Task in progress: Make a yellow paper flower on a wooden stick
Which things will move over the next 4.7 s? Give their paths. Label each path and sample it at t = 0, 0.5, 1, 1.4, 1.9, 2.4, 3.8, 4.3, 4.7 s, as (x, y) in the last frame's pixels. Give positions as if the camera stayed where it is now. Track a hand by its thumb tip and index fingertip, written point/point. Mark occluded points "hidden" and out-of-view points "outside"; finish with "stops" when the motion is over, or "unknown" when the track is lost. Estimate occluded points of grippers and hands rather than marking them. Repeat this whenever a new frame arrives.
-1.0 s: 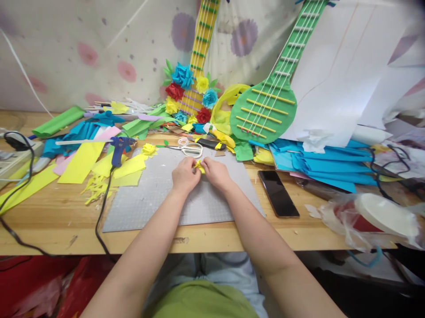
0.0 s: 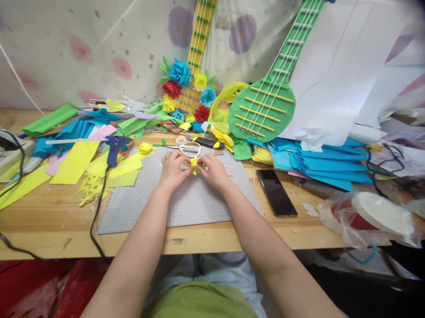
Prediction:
thin wooden stick: (228, 174) (229, 178) (228, 176) (228, 173) (229, 174) (210, 163) stops
left hand: (191, 168)/(190, 163) (184, 161)/(185, 160) (192, 162)/(191, 161) (188, 162)/(189, 161) (190, 163)/(189, 163) (192, 167)/(192, 161) (193, 162)/(194, 160) (196, 166)/(196, 164) (196, 165)/(197, 163)
right hand: (198, 166)/(197, 166) (199, 163)/(199, 163) (199, 162)/(199, 161) (200, 162)/(200, 162) (202, 163)/(199, 163) (201, 163)/(198, 162) (201, 161)/(201, 160) stops

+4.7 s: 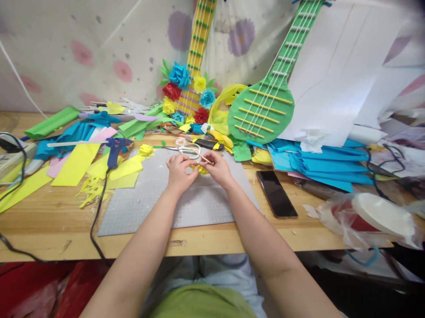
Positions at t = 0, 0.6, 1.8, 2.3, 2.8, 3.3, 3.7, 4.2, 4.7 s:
small yellow paper flower: (201, 169) (197, 166) (194, 162) (193, 162) (196, 167) (197, 167) (195, 167) stops
thin wooden stick: (209, 162) (208, 161) (238, 178) (235, 177) (238, 179) (236, 178) (231, 171) (230, 177) (229, 177)
left hand: (196, 167)/(197, 165) (194, 167)/(194, 165) (188, 161)/(187, 161) (190, 163)/(189, 163) (193, 170)/(194, 164) (196, 169)/(194, 167) (194, 166)/(193, 167) stops
right hand: (200, 163)/(203, 160) (202, 167)/(200, 162) (205, 162)/(209, 168) (198, 163)/(208, 172) (199, 165)/(209, 176) (200, 164)/(205, 173) (198, 168)/(197, 167) stops

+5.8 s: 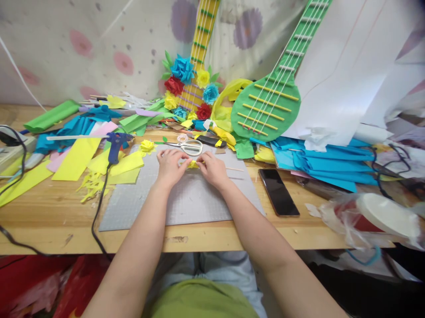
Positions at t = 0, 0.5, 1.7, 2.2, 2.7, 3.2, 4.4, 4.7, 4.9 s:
small yellow paper flower: (193, 164) (198, 162) (195, 157) (197, 158) (195, 160) (198, 159) (199, 154) (198, 156) (194, 156)
left hand: (190, 160)/(188, 160) (194, 162)/(193, 161) (193, 162)/(192, 161) (195, 163)/(195, 165) (196, 162)/(194, 163) (195, 163)/(195, 164) (194, 158)/(193, 159) (196, 162)/(193, 161) (190, 160)/(190, 161)

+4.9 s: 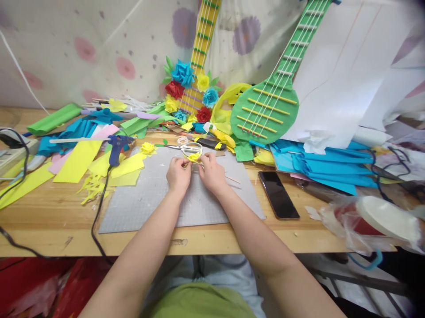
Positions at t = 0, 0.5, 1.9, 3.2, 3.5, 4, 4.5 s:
left hand: (190, 163)/(190, 163) (179, 159)/(181, 158) (195, 169)/(194, 163) (197, 166)/(189, 160) (196, 168)/(193, 156) (194, 167)/(196, 162) (193, 167)/(196, 160)

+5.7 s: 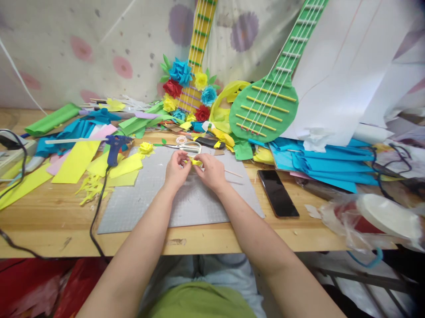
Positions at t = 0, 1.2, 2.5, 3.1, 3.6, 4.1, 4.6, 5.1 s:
left hand: (191, 162)/(187, 155) (191, 163)/(187, 155) (190, 163)/(189, 152) (192, 164)/(197, 161) (192, 166)/(196, 158) (193, 169)/(194, 158) (194, 167)/(187, 155) (196, 166)/(185, 156)
right hand: (195, 165)/(193, 160) (197, 166)/(194, 161) (200, 163)/(197, 160) (199, 165)/(195, 161) (200, 165)/(195, 160) (200, 166)/(197, 158) (203, 161)/(202, 162) (196, 164)/(200, 167)

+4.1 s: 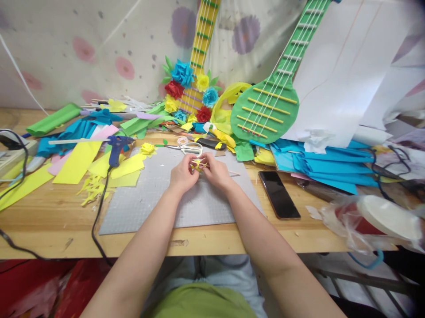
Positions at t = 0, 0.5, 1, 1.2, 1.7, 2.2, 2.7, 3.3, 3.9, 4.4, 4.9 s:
left hand: (194, 170)/(196, 159) (196, 168)/(189, 156) (198, 167)/(187, 157) (196, 169)/(190, 159) (197, 168)/(196, 167) (197, 167)/(196, 167) (196, 166)/(197, 166) (194, 163)/(194, 166) (193, 165)/(194, 164) (197, 166)/(198, 162) (195, 166)/(194, 166)
right hand: (202, 167)/(199, 159) (204, 162)/(203, 163) (198, 165)/(202, 167) (199, 165)/(203, 168) (201, 165)/(203, 166) (199, 165)/(203, 167) (201, 165)/(200, 164) stops

